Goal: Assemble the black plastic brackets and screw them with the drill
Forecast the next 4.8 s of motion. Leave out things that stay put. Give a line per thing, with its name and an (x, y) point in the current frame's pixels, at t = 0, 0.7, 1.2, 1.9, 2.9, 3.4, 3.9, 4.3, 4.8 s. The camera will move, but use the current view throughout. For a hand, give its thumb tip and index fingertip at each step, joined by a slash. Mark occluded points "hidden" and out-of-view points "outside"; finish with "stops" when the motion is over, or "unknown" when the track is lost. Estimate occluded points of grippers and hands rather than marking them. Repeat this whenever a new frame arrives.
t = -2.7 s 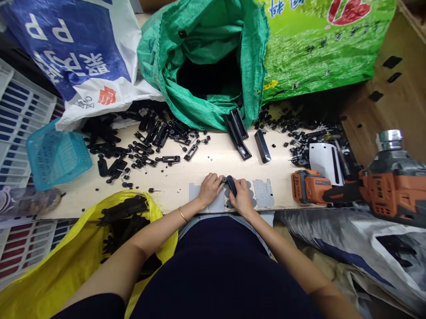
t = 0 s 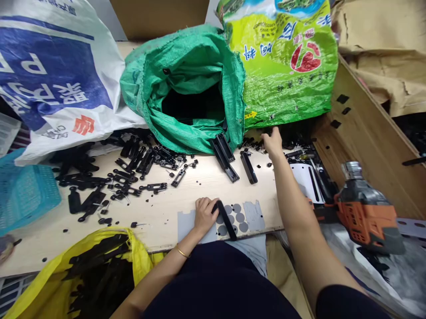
black hinged bracket: (226, 219) (211, 211) (217, 200) (223, 214) (223, 215) (216, 205) (219, 207) stops
black forked arm: hidden (238, 199) (228, 193) (245, 189) (244, 192) (239, 202) (244, 200) (247, 202) (237, 206)
left hand: (216, 206)/(219, 199) (205, 212)/(209, 207) (223, 203)/(220, 202) (226, 221)/(226, 216) (219, 226)/(221, 213) (211, 211)/(220, 198) (222, 218)/(221, 200) stops

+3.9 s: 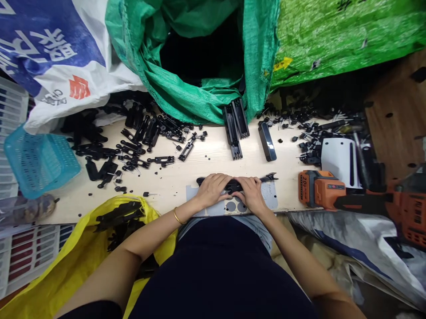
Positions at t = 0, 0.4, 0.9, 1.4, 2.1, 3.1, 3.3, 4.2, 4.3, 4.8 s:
black hinged bracket: (230, 184) (231, 185) (231, 183) (218, 180) (216, 180) (209, 184) (209, 178) (219, 176) (224, 175) (243, 193)
black forked arm: (260, 180) (262, 182) (250, 185) (253, 184) (260, 183) (254, 190) (254, 190) (254, 190) (255, 190) (283, 184)
left hand: (233, 196)/(233, 178) (229, 191)/(233, 178) (230, 194)/(235, 176) (200, 141)/(205, 140) (199, 176)/(195, 171) (211, 197)/(199, 175) (209, 193)/(200, 173) (198, 178)/(200, 168) (212, 177)/(214, 167) (245, 209)/(243, 203)
right hand: (234, 189)/(232, 178) (233, 189)/(233, 178) (248, 175)/(245, 170) (287, 135)/(287, 132) (237, 184)/(235, 183) (210, 188)/(198, 176) (214, 184)/(201, 173) (229, 197)/(216, 188) (240, 203)/(232, 200) (273, 182)/(262, 187)

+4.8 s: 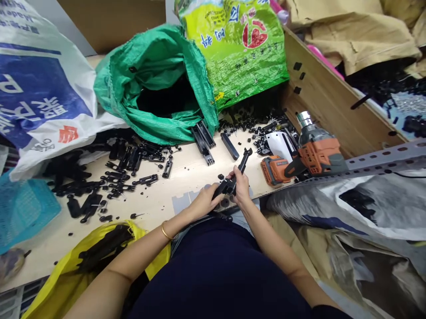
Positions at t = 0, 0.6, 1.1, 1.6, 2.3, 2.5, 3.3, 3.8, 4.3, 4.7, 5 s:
black hinged bracket: (221, 188) (218, 201) (216, 199) (217, 201) (217, 201) (219, 199) (221, 179) (217, 210) (202, 190) (207, 190) (205, 182)
black forked arm: (242, 166) (238, 164) (239, 165) (242, 168) (239, 166) (242, 167) (241, 160) (228, 209) (205, 184) (216, 179) (211, 174)
left hand: (222, 196)/(221, 193) (220, 180)/(226, 191) (216, 177)/(228, 197) (217, 177)/(228, 200) (222, 180)/(230, 194) (219, 180)/(227, 194) (223, 196)/(214, 169) (210, 216)/(210, 208) (195, 189)/(200, 199) (203, 187)/(203, 172) (206, 184)/(202, 171)
right hand: (234, 166)/(230, 174) (230, 165)/(227, 179) (231, 167)/(225, 180) (233, 170)/(225, 182) (229, 170)/(224, 183) (231, 169)/(225, 181) (234, 159)/(229, 167) (227, 213)/(236, 209) (203, 192)/(214, 205) (208, 175)/(190, 177) (199, 147)/(198, 140)

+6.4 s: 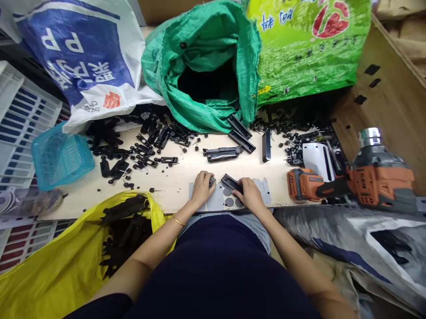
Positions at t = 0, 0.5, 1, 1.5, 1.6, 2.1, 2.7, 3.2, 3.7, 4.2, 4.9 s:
black channel bracket: (232, 183) (234, 184) (231, 184) (231, 185) (231, 185) (229, 185) (228, 191) (229, 191) (225, 193) (226, 192) (230, 192)
black slotted link: (212, 181) (219, 185) (223, 180) (223, 181) (223, 181) (221, 181) (218, 181) (219, 181) (215, 182) (216, 181) (220, 182)
left hand: (213, 182)/(214, 176) (222, 185)/(223, 178) (224, 180)/(224, 175) (226, 181)/(230, 175) (225, 179)/(228, 173) (226, 182)/(230, 175) (220, 179)/(224, 173) (221, 179)/(224, 173) (219, 181)/(222, 175) (220, 181)/(223, 175) (221, 179)/(225, 173)
right hand: (234, 190)/(237, 185) (236, 190)/(235, 178) (232, 189)/(228, 177) (232, 190)/(228, 175) (232, 190)/(227, 176) (232, 190)/(228, 174) (291, 132)/(295, 127) (314, 116)/(325, 113) (283, 138)/(281, 138) (281, 138)/(282, 138) (289, 125)/(293, 122)

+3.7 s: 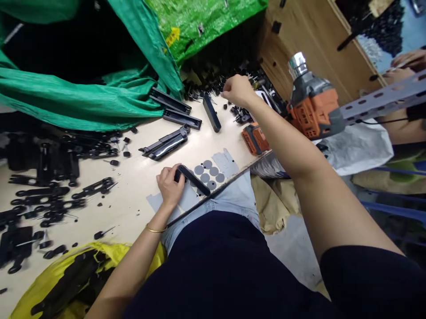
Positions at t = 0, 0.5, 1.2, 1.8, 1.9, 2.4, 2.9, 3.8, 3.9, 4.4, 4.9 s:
black channel bracket: (194, 180) (195, 179) (198, 178) (194, 172) (191, 171) (199, 175) (203, 166) (197, 172) (195, 173) (199, 176) (202, 180)
black forked arm: hidden hidden hidden (185, 71) (196, 116) (218, 164) (215, 157) (210, 150) (206, 153) (209, 150) (207, 156)
left hand: (181, 172)/(181, 164) (182, 172)/(182, 164) (182, 170)/(182, 160) (176, 169)/(175, 159) (173, 171)/(171, 161) (188, 177)/(193, 172) (211, 166)/(207, 163) (208, 172)/(204, 173) (206, 172)/(205, 175) (207, 182)/(204, 174) (207, 188)/(203, 177)
right hand: (224, 92)/(222, 92) (222, 94)/(223, 92) (225, 74)/(228, 68) (214, 101)/(216, 106) (225, 132)/(226, 133) (234, 146)/(227, 143) (211, 161)/(215, 162) (199, 155)/(206, 162) (199, 158)/(207, 165) (200, 149)/(197, 164) (198, 152)/(200, 168)

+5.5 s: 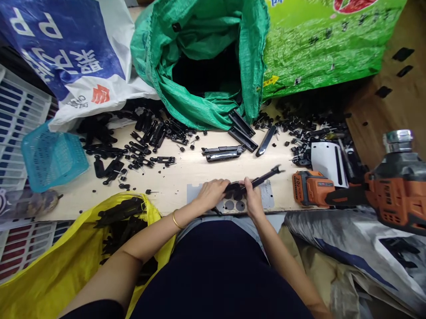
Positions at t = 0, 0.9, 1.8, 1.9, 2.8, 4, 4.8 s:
black channel bracket: (232, 188) (228, 180) (215, 178) (215, 178) (215, 177) (207, 174) (222, 177)
black forked arm: (262, 178) (242, 171) (236, 179) (236, 179) (255, 180) (246, 183) (250, 184)
left hand: (225, 195)/(229, 185) (229, 192)/(232, 176) (190, 148)/(193, 143) (190, 149)/(192, 145) (193, 174)/(198, 172) (209, 188)/(197, 172) (209, 179)/(210, 164)
right hand: (247, 179)/(242, 188) (252, 169)/(248, 165) (268, 147)/(268, 143) (252, 166)/(250, 163) (231, 181)/(231, 170) (214, 177)/(200, 167) (229, 187)/(227, 170)

